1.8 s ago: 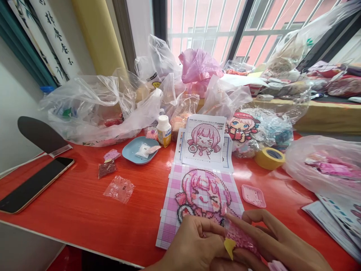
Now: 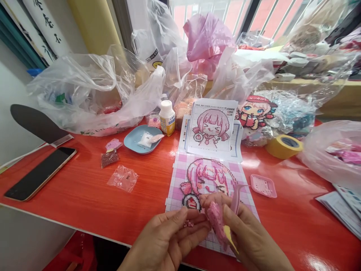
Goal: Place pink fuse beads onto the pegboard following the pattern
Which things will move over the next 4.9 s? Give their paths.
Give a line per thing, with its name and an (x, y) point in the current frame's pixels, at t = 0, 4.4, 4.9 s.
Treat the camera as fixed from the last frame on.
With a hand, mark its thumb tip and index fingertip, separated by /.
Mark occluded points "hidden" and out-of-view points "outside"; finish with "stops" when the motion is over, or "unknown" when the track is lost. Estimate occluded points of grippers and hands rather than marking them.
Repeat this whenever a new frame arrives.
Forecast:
small clear bag of pink beads: (217, 224) (179, 199) (177, 198)
pink tweezers: (235, 205) (298, 217) (298, 217)
left hand: (194, 205)/(204, 212) (170, 203)/(171, 204) (168, 203)/(170, 203)

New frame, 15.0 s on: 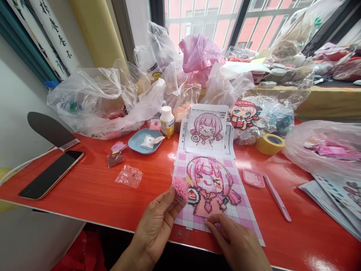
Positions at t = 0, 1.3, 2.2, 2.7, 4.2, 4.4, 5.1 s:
small clear bag of pink beads: (181, 188) (181, 200) (187, 205) (189, 206) (192, 199) (193, 199) (196, 198)
left hand: (176, 189)/(176, 192) (174, 197)/(172, 199) (185, 202)/(184, 203) (186, 202)/(186, 202) (190, 195)/(188, 198) (191, 196)/(189, 197) (193, 194)/(193, 195)
right hand: (210, 224)/(210, 226) (199, 229)/(198, 236) (203, 197)/(201, 202) (226, 162)/(223, 157) (208, 175)/(199, 161) (210, 176)/(201, 163) (208, 173)/(201, 159)

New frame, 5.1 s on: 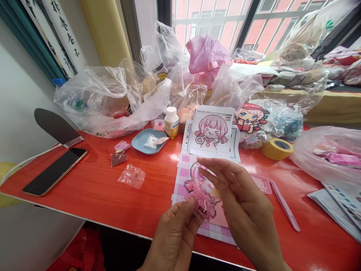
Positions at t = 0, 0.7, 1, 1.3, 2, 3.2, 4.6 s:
small clear bag of pink beads: (202, 202) (203, 203) (203, 203) (204, 203) (205, 203) (207, 205) (196, 189)
left hand: (199, 198)/(199, 198) (200, 197)/(200, 198) (202, 197)/(200, 197) (202, 198)/(201, 198) (203, 198)/(202, 198) (204, 198)/(204, 198) (193, 191)/(190, 191)
right hand: (216, 177)/(209, 162) (217, 174)/(210, 164) (219, 173)/(213, 163) (223, 171)/(216, 159) (220, 174)/(217, 159) (223, 180)/(222, 156) (206, 182)/(206, 172)

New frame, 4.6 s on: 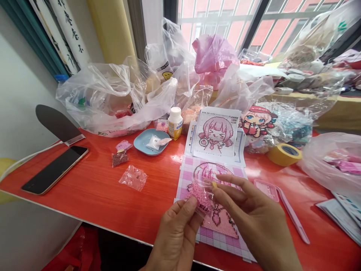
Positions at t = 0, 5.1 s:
small clear bag of pink beads: (202, 196) (167, 128)
left hand: (200, 198)/(196, 198) (208, 172)/(223, 172)

